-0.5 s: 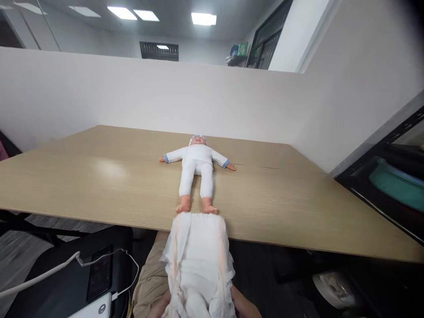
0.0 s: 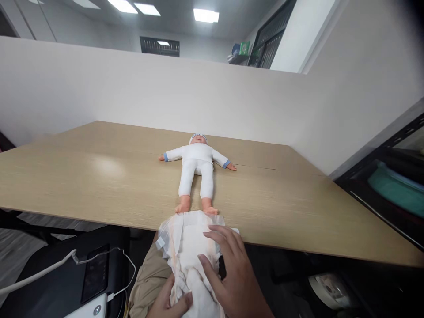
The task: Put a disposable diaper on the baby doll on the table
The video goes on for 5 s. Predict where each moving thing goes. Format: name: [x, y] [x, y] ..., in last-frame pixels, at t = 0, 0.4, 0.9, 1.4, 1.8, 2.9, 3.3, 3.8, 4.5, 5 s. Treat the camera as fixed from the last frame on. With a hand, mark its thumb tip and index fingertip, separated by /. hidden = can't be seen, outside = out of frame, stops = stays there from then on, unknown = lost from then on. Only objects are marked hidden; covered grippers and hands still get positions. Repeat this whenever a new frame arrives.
baby doll in white outfit: [197, 162] [197, 162] [197, 162] [198, 157] [202, 148] [197, 150] [198, 157] [197, 160] stops
white disposable diaper: [197, 261] [193, 255] [192, 254] [191, 243] [195, 226] [196, 191] [197, 191] [197, 187] [197, 185] [197, 168]
right hand: [205, 256]/[205, 236] [181, 242]/[181, 216] [183, 240]/[182, 217] [182, 231]/[184, 208] [182, 198]/[185, 184] [205, 172]/[206, 165] [211, 178]/[205, 166] [220, 188]/[210, 188] [211, 197]/[207, 184] [208, 163]/[209, 169]

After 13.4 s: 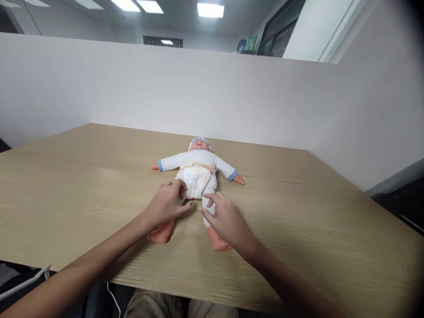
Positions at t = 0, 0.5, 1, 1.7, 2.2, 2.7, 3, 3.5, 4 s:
left hand: [190, 200]/[184, 193] [194, 194]/[184, 197] [192, 194]/[186, 195] [191, 192]/[179, 184] [194, 192]/[188, 192] [193, 190]/[190, 189] stops
right hand: [204, 208]/[204, 200] [203, 205]/[199, 200] [205, 206]/[197, 198] [205, 205]/[204, 193] [198, 210]/[197, 197] [199, 203]/[205, 193] [204, 197]/[212, 193] [202, 196]/[209, 194] [201, 195]/[203, 194]

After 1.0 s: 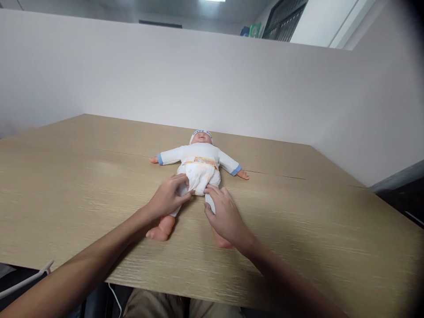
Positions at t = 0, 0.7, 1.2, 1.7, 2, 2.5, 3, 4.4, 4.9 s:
left hand: [194, 190]/[188, 190] [193, 187]/[180, 179] [197, 188]/[190, 188] [196, 185]/[192, 184] [194, 183]/[190, 183] [194, 184]/[190, 182] [195, 183]/[191, 181] [192, 178]/[191, 182] [189, 174]/[187, 180]
right hand: [208, 202]/[200, 194] [208, 201]/[206, 189] [201, 206]/[200, 193] [202, 199]/[207, 188] [207, 192]/[216, 188] [205, 191]/[213, 190] [204, 190]/[206, 189] [208, 185]/[208, 191] [209, 188]/[212, 189]

